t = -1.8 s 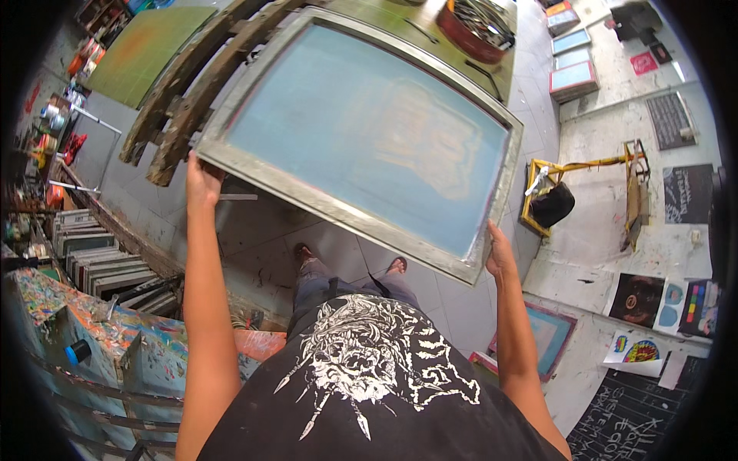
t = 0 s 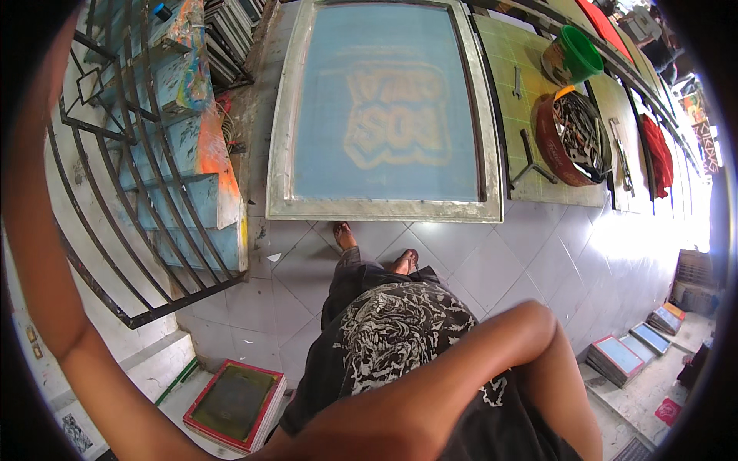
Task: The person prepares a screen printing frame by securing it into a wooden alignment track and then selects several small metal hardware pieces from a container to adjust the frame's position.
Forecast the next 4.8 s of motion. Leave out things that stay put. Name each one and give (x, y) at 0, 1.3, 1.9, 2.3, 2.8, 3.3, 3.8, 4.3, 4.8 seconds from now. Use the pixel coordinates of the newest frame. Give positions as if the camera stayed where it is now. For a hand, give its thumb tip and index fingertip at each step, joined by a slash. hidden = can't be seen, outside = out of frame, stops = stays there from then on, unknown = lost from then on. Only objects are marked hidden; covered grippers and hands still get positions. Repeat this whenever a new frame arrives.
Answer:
aluminium screen printing frame with blue mesh: (386, 98) (399, 102) (398, 102) (398, 103) (398, 103) (397, 105) (398, 92) stops
right hand: outside (507, 209)/(502, 199) (508, 208)/(502, 199) (508, 208)/(503, 199) (508, 208)/(503, 197) (511, 206)/(505, 201) stops

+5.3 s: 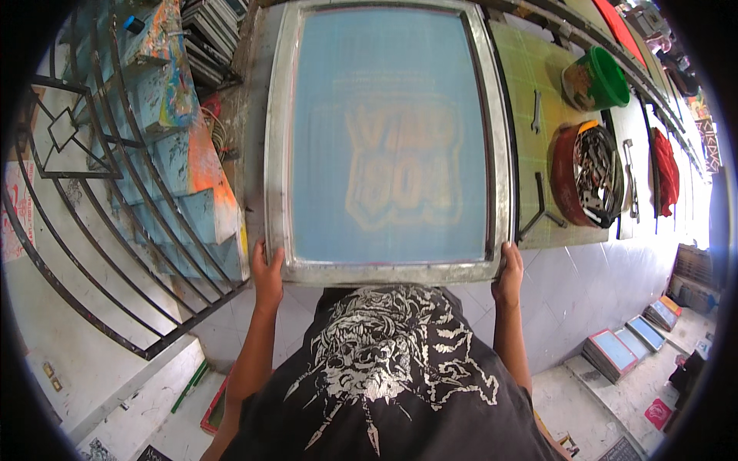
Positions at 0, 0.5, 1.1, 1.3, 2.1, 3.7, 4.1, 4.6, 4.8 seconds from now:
left hand: (280, 248)/(271, 234) (280, 246)/(273, 232) (279, 244)/(273, 230) (279, 245)/(273, 230) (279, 246)/(273, 232) (275, 253)/(270, 236) (264, 251)/(260, 234) (248, 217)/(242, 200) (268, 196)/(256, 177)
right hand: (506, 245)/(499, 237) (508, 243)/(499, 234) (507, 242)/(499, 239) (507, 241)/(499, 238) (508, 243)/(498, 238) (499, 244)/(498, 233) (530, 237)/(539, 225) (539, 164)/(547, 152) (536, 116)/(548, 111)

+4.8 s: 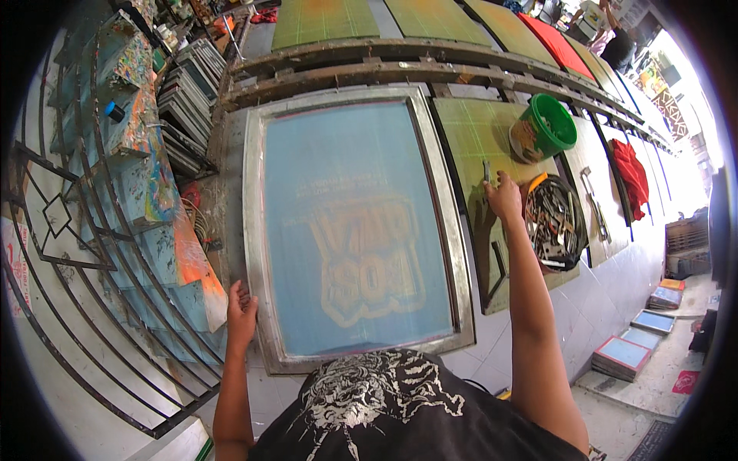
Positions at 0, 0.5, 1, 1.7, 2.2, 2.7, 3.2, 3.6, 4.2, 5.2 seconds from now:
small open-end wrench: (487, 173) (485, 174) (487, 176) (452, 74) (439, 74) hidden hidden hidden hidden hidden
left hand: (254, 300)/(242, 282) (269, 300)/(244, 285) (271, 303)/(246, 286) (272, 304)/(246, 289) stops
right hand: (487, 183)/(499, 174) (487, 182)/(493, 180) (491, 185)/(496, 171) (450, 68)/(447, 69) (437, 66)/(434, 68) (412, 89)/(421, 95) stops

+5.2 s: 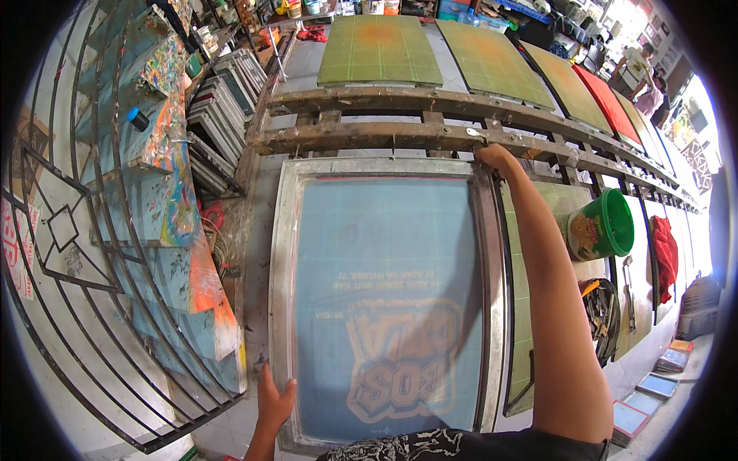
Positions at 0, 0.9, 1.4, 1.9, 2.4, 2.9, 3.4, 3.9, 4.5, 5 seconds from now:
small open-end wrench: hidden (501, 147) (496, 145) (501, 131) (483, 161) (482, 140) (489, 159) (494, 159) (501, 158) (486, 159)
right hand: (473, 156)/(479, 161) (509, 139)/(505, 138) (495, 136)/(491, 140) (498, 137)/(495, 142) (490, 162)/(491, 162) (468, 161)/(472, 160) (496, 162)/(489, 161) (481, 154)/(485, 153) (508, 167)/(499, 158) (498, 155)/(493, 155)

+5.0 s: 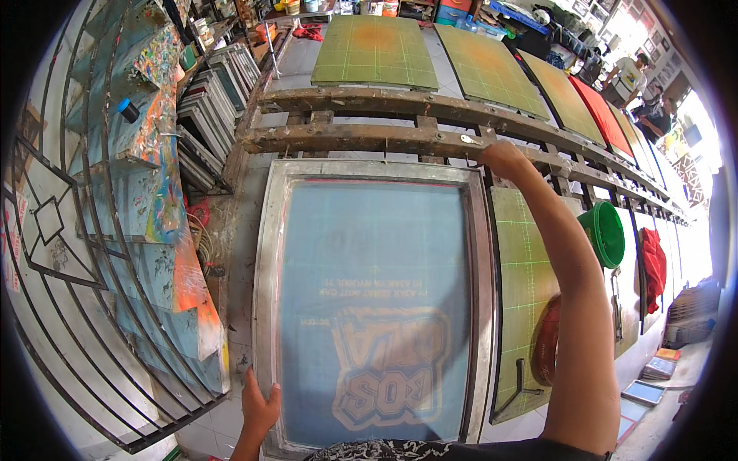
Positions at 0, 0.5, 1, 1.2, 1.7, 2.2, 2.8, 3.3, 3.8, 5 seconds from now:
aluminium screen printing frame with blue mesh: (376, 302) (376, 304) (375, 304) (376, 303) (373, 304) (365, 300) (362, 300) (351, 304) stops
small open-end wrench: (477, 166) (483, 143) (479, 169) hidden hidden hidden hidden hidden hidden (314, 152)
left hand: (276, 389)/(248, 367) (276, 388)/(248, 367) (274, 389)/(247, 368) (277, 388)/(251, 367) (275, 389)/(250, 368) (284, 389)/(259, 365) (284, 389)/(258, 366) (289, 389)/(264, 367) stops
right hand: (490, 163)/(485, 162) (497, 144)/(494, 144) (491, 168)/(485, 168) (494, 169)/(486, 169) (484, 162)/(490, 169) (484, 160)/(494, 164) (442, 127)/(442, 128) (315, 149)/(323, 147) (303, 142)/(308, 138) (320, 151)/(318, 149)

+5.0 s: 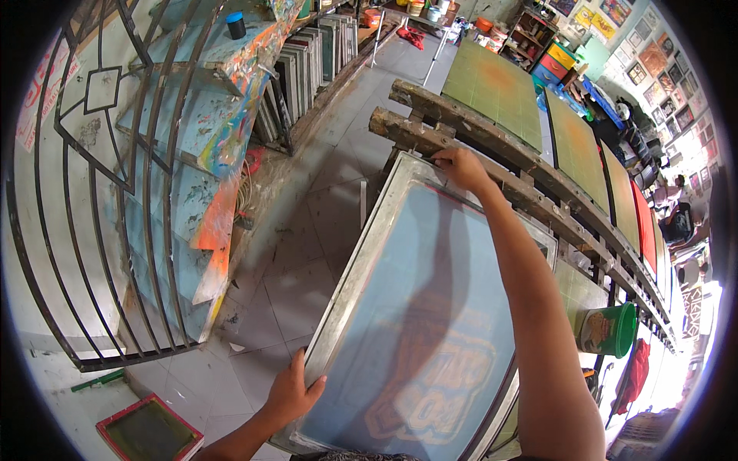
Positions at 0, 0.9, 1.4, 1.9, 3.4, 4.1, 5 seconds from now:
aluminium screen printing frame with blue mesh: (427, 318) (435, 327) (426, 319) (429, 319) (425, 312) (421, 302) (427, 309)
small open-end wrench: (431, 160) (467, 240) (427, 294) (428, 292) (418, 287) stops
left hand: (325, 381)/(304, 350) (341, 258)/(326, 243) (398, 155)/(387, 156) (393, 149)/(390, 154) (382, 143)/(382, 153) (379, 142)/(377, 150) (382, 143)/(380, 144)
right hand: (439, 163)/(435, 159) (474, 260)/(466, 267) (431, 308)/(427, 303) (432, 308)/(429, 301) (425, 305)/(421, 296) stops

